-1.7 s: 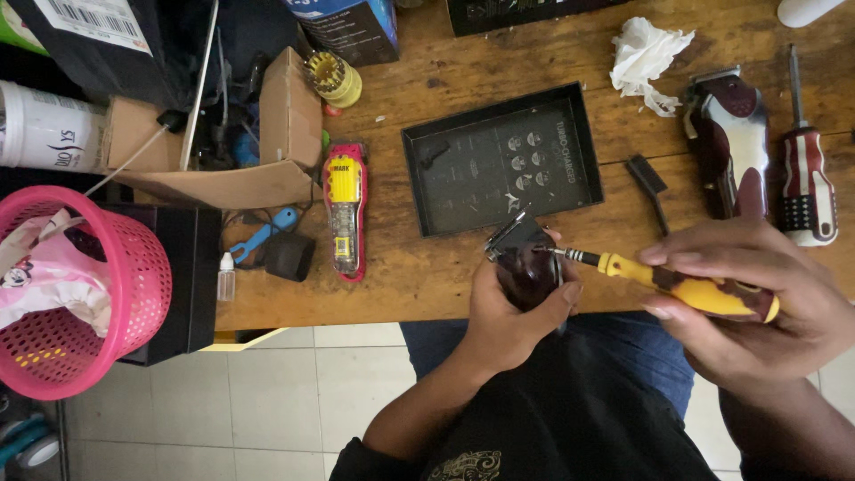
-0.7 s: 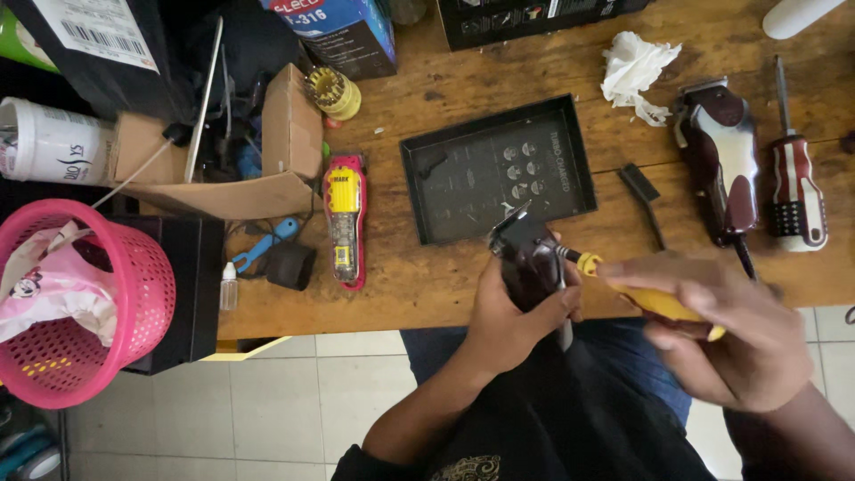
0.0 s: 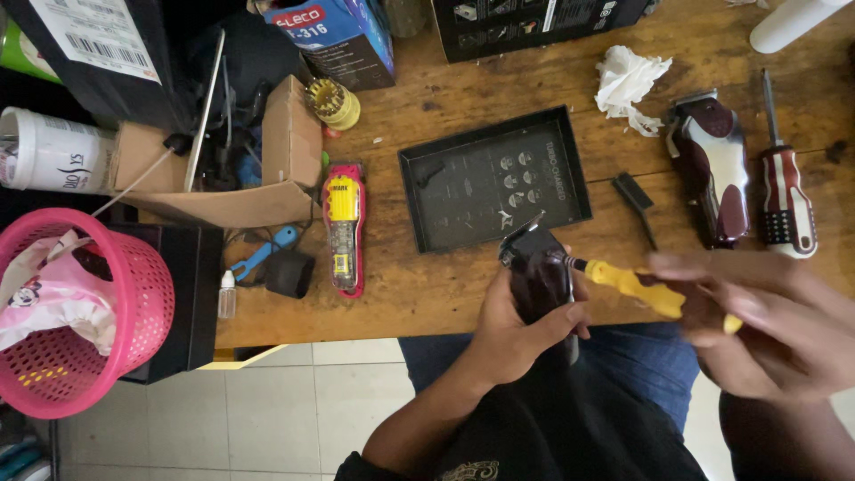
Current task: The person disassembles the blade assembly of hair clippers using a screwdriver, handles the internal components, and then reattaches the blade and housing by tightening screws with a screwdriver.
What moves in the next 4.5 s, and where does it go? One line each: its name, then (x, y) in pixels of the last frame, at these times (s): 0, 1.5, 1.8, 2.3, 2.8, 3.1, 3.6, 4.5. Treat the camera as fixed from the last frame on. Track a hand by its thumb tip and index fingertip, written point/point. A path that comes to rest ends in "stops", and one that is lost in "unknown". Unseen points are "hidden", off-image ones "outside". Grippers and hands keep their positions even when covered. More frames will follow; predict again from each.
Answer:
dark maroon cordless hair clipper: (541, 281) (543, 283) (544, 282) (541, 282) (526, 272) (524, 272) (526, 283) (527, 283)
yellow and brown screwdriver: (644, 290) (647, 291) (646, 289) (634, 280) (619, 271) (628, 273) (621, 275) (627, 280)
left hand: (576, 310)/(567, 258) (577, 312)/(570, 276) (579, 313)/(571, 269) (576, 311)/(566, 270) (568, 298)/(552, 262) (560, 300)/(541, 261) (553, 310)/(539, 263) (564, 319)/(551, 276)
right hand: (701, 313)/(713, 275) (696, 346)/(694, 302) (697, 319)/(698, 305) (687, 317)/(694, 284) (628, 297)/(623, 264) (612, 287)/(622, 258) (620, 258)/(612, 273) (627, 292)/(612, 250)

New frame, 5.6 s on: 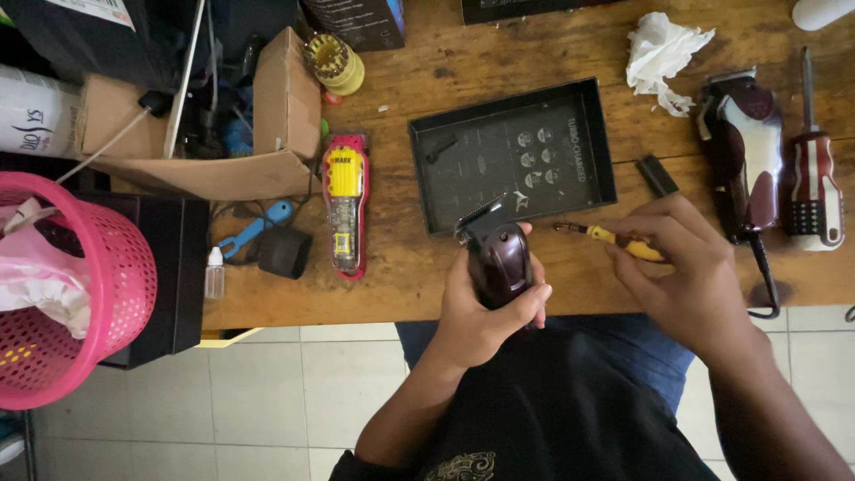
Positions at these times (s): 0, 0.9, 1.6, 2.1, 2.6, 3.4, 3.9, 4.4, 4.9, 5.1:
dark maroon cordless hair clipper: (500, 261) (505, 240) (511, 237) (519, 232) (508, 230) (495, 236) (517, 248) stops
yellow and brown screwdriver: (620, 240) (642, 251) (648, 252) (684, 245) (694, 246) (697, 244) (667, 263) (670, 266) (665, 271) (665, 271)
left hand: (542, 291)/(529, 228) (554, 261)/(527, 223) (559, 259)/(535, 221) (566, 256)/(544, 230) (549, 244)/(517, 210) (547, 259)/(524, 219) (561, 267)/(545, 212) stops
right hand: (613, 249)/(618, 226) (648, 267)/(655, 241) (652, 266)/(660, 242) (689, 258)/(705, 233) (698, 256)/(713, 242) (695, 254)/(711, 239) (670, 277)/(679, 257) (672, 281)/(689, 259) (664, 289)/(681, 260) (668, 287)/(684, 262)

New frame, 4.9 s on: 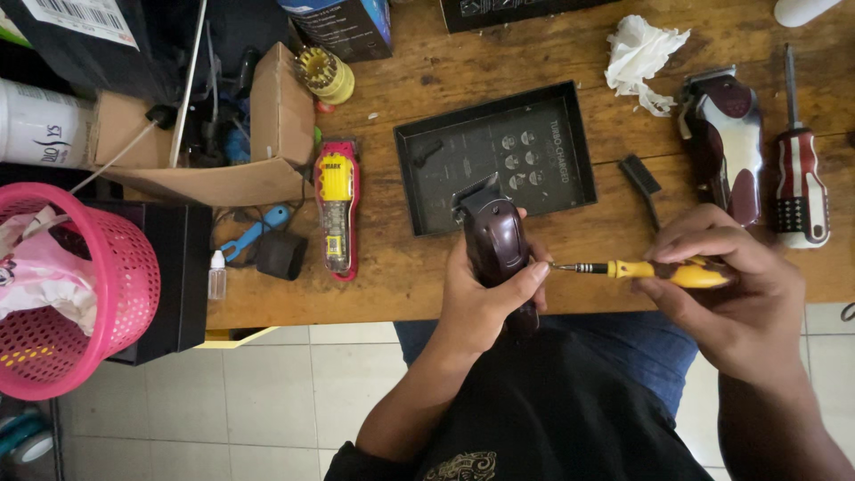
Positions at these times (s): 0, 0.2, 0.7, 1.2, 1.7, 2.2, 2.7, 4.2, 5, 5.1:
dark maroon cordless hair clipper: (497, 250) (497, 250) (498, 249) (498, 248) (496, 249) (458, 245) (451, 247) stops
yellow and brown screwdriver: (644, 270) (644, 270) (644, 270) (645, 268) (655, 258) (633, 304) (609, 307) (602, 316) (590, 320) (591, 317)
left hand: (543, 266)/(527, 214) (543, 267)/(526, 214) (543, 269)/(527, 213) (543, 269)/(528, 220) (538, 267)/(517, 213) (482, 238)/(464, 192) (474, 237)/(455, 192) (469, 234)/(451, 191) stops
right hand: (645, 287)/(658, 259) (648, 286)/(662, 261) (648, 286)/(661, 261) (652, 286)/(665, 249) (685, 270)/(691, 247) (654, 323)/(661, 278) (609, 333)/(618, 281) (593, 346)/(604, 289) (577, 357)/(588, 293) (578, 351)/(584, 284)

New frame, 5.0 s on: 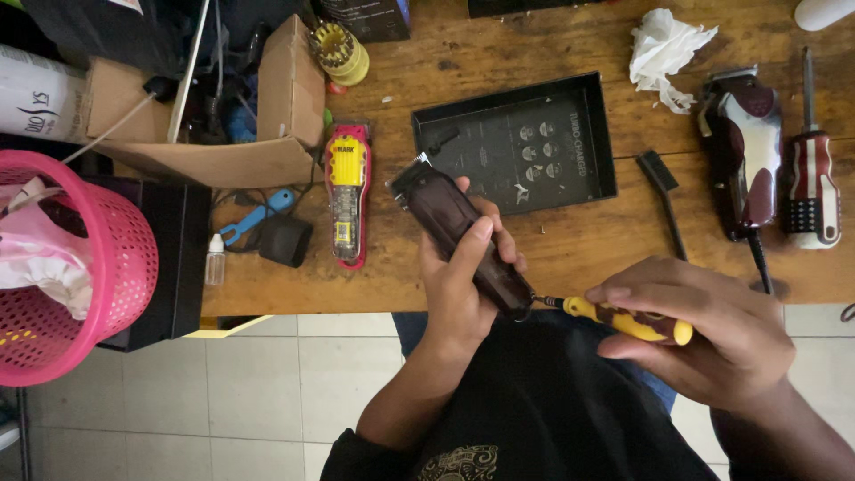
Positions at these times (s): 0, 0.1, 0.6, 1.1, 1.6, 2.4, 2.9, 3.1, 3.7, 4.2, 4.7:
yellow and brown screwdriver: (617, 317) (616, 313) (599, 312) (599, 305) (591, 297) (592, 296) (586, 306) (587, 296) (584, 299) (581, 305) (595, 296)
right hand: (601, 354)/(617, 288) (599, 348)/(612, 280) (621, 348)/(607, 292) (629, 341)/(615, 300) (624, 332)/(613, 288) (614, 331)/(605, 288) (619, 348)/(600, 307) (612, 335)/(603, 297) (608, 341)/(596, 299) (605, 330)/(591, 294) (587, 323)/(615, 270)

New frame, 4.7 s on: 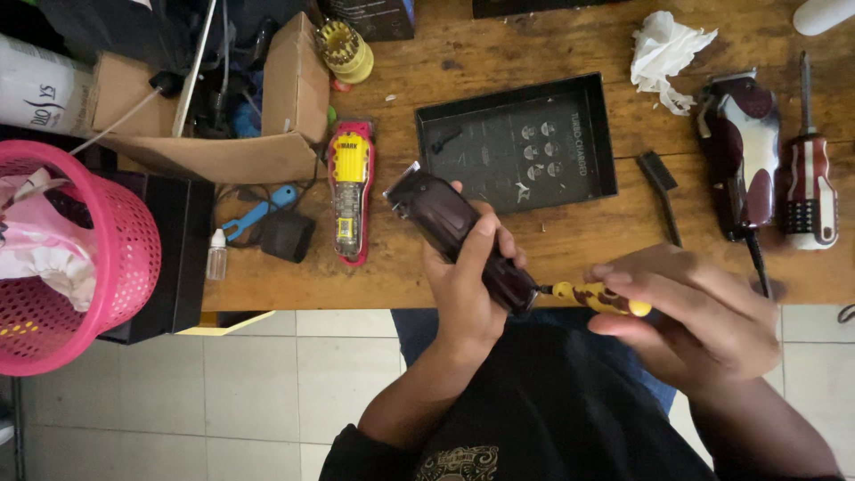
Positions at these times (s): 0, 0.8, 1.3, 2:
dark maroon cordless hair clipper: (460, 238) (448, 240) (460, 238) (526, 253)
yellow and brown screwdriver: (597, 297) (601, 235) (629, 235) (696, 254)
left hand: (487, 223)/(457, 182) (477, 230)/(446, 189) (498, 235)/(466, 189) (568, 274)/(557, 213)
right hand: (589, 323)/(617, 270) (607, 246)/(633, 217) (648, 236)/(665, 214) (770, 250)/(755, 230)

